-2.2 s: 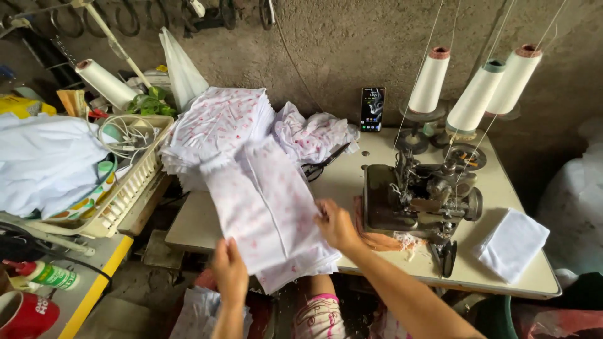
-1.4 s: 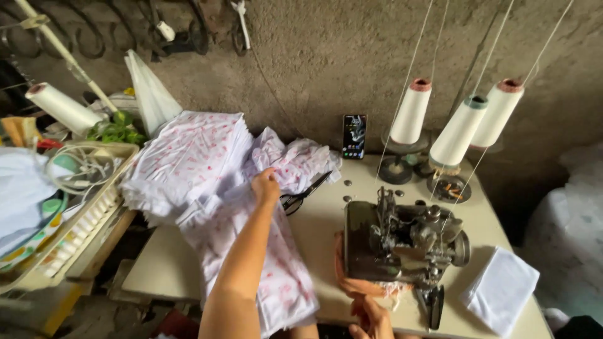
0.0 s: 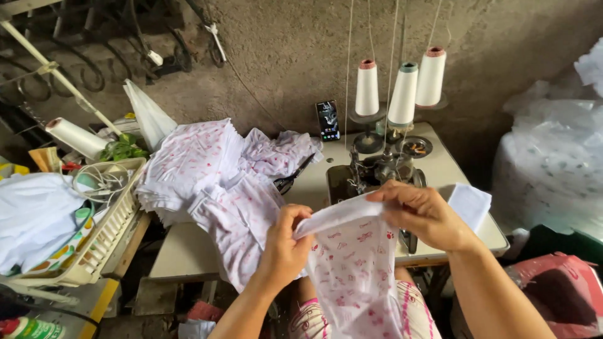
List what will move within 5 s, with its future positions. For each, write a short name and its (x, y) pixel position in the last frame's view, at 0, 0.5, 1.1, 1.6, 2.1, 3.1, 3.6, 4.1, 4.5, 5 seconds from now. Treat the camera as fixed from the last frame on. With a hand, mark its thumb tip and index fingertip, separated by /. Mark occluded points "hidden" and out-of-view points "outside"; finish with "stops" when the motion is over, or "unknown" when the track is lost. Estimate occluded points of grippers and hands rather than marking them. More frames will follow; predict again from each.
white baby pants with pink print: (356, 268) (351, 255) (378, 286) (350, 255) (336, 248) (363, 279) (365, 272) (360, 260) (357, 246) (355, 239)
left hand: (310, 228)/(307, 217) (310, 237)/(312, 223) (393, 224)/(379, 219) (360, 201)/(363, 193) (320, 197)/(321, 193) (357, 228)/(358, 206) (356, 217)/(363, 200) (363, 218)/(362, 204) stops
right hand: (387, 212)/(367, 199) (416, 210)/(410, 209) (390, 210)/(390, 212) (362, 257)/(369, 254) (372, 259)/(370, 253) (371, 295)/(372, 298) (379, 282)/(382, 283) (370, 272)/(367, 275) (368, 255)/(367, 258) (366, 236)/(362, 238)

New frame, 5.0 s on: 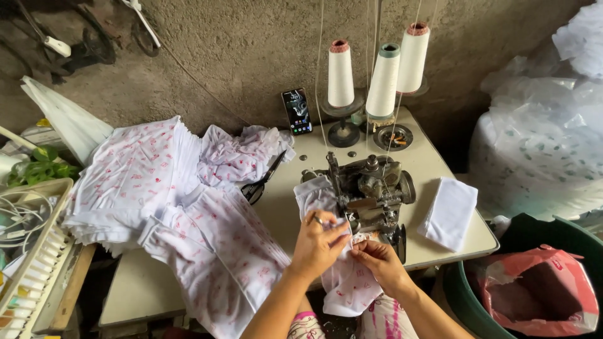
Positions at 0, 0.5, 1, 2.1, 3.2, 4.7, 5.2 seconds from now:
white baby pants with pink print: (343, 259) (335, 239) (338, 247) (345, 254) (332, 243) (338, 248) (331, 235)
left hand: (351, 239)/(349, 225) (350, 239)/(349, 229) (329, 296)/(321, 303) (385, 315)/(374, 294) (273, 212)/(280, 220) (357, 235)/(350, 221) (353, 240)/(348, 225)
right hand: (354, 252)/(350, 255) (357, 247)/(356, 257) (376, 299)/(369, 288) (395, 309)/(392, 304) (397, 305)/(389, 290) (373, 307)/(372, 309) (356, 289)/(355, 286)

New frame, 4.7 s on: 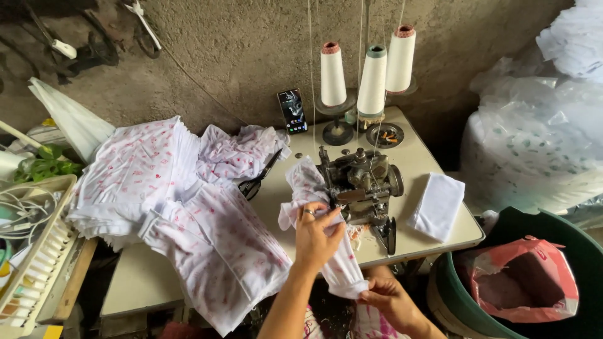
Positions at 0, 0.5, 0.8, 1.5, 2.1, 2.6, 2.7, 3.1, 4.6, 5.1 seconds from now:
white baby pants with pink print: (328, 237) (322, 225) (317, 218) (315, 201) (303, 183) (282, 240) (296, 260) (358, 281) (277, 323) (171, 239)
left hand: (346, 224)/(340, 211) (342, 229)/(337, 215) (338, 222)/(335, 214) (302, 164)/(301, 169) (287, 151)/(282, 142) (259, 225)/(256, 205) (277, 257)/(271, 234) (357, 316)/(357, 318) (204, 321)/(211, 312) (130, 285)/(137, 283)
right hand: (361, 294)/(360, 295) (346, 276)/(345, 274) (344, 263)/(347, 249) (337, 232)/(336, 224) (334, 223)/(335, 215) (335, 240)/(340, 239) (337, 239)/(336, 241) (361, 223)/(368, 227) (306, 260)/(299, 252) (228, 228)/(226, 220)

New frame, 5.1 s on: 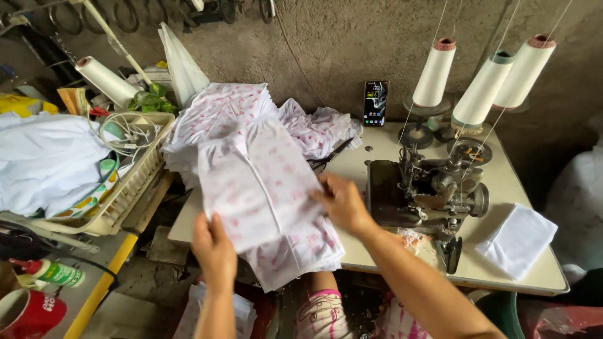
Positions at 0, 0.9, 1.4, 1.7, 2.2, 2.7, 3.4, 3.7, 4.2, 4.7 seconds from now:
white baby pants with pink print: (259, 188) (285, 208) stops
white baby pants with pink print: hidden hidden hidden hidden hidden hidden hidden (314, 141) (325, 81) (400, 287)
bunch of white fabric trimmings: (415, 245) (415, 245) (427, 241) (416, 239) (424, 249) (576, 303) hidden hidden hidden hidden
left hand: (218, 216)/(221, 217) (322, 239)/(309, 220) (322, 239)/(309, 221) (321, 239)/(309, 222) (321, 239)/(309, 222) (322, 239)/(310, 221) (327, 163)/(327, 161) (326, 152)/(325, 155) (300, 48)/(297, 30) (365, 207)/(378, 206)
right hand: (309, 194)/(308, 186) (422, 223)/(434, 220) (411, 237)/(426, 231) (407, 236)/(411, 228) (407, 250)/(425, 235) (582, 302)/(585, 297) outside (579, 338)/(577, 319) (454, 325)/(439, 293) (420, 251)/(420, 237)

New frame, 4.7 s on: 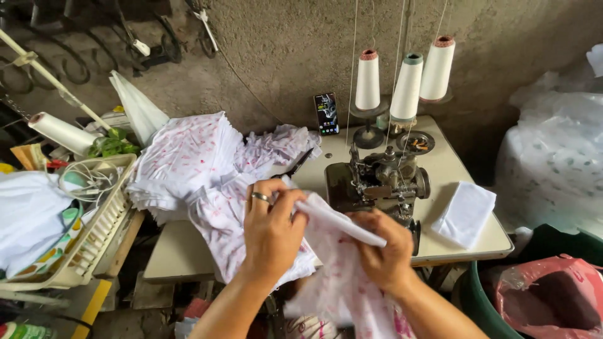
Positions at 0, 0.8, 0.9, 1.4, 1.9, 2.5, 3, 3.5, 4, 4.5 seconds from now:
white baby pants with pink print: (339, 264) (378, 253) (390, 251) (362, 281) (342, 245) (333, 260) (329, 256) (321, 261) (332, 256) (343, 254)
left hand: (298, 199)/(304, 195) (338, 277)/(333, 276) (387, 305)/(376, 297) (386, 233)/(364, 226) (352, 208)/(350, 201) (325, 205)/(323, 199) (334, 207)/(336, 197) (332, 210)/(333, 204) (320, 199)/(321, 194) (349, 190)/(347, 187)
right hand: (357, 230)/(351, 217) (395, 193)/(390, 194) (380, 196)/(378, 197) (381, 216)/(382, 217) (359, 256)/(362, 250) (363, 275)/(363, 268) (336, 275)/(343, 257) (335, 263)/(335, 258) (362, 274)/(361, 267) (363, 281)/(366, 287)

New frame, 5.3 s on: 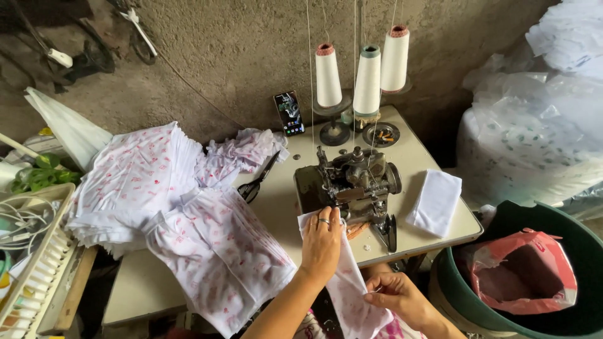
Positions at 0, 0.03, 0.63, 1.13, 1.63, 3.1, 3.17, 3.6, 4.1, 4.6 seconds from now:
white baby pants with pink print: (347, 282) (347, 282) (341, 272) (336, 260) (331, 249) (322, 232) (322, 236) (326, 232) (329, 239) (337, 243)
right hand: (365, 299)/(365, 295) (366, 297)/(366, 294) (359, 287)/(357, 286) (347, 265)/(345, 270) (346, 243)/(338, 245) (358, 274)/(362, 282) (359, 278)/(360, 285) (372, 269)/(356, 267) (376, 279)/(373, 288) (390, 279)/(392, 262)

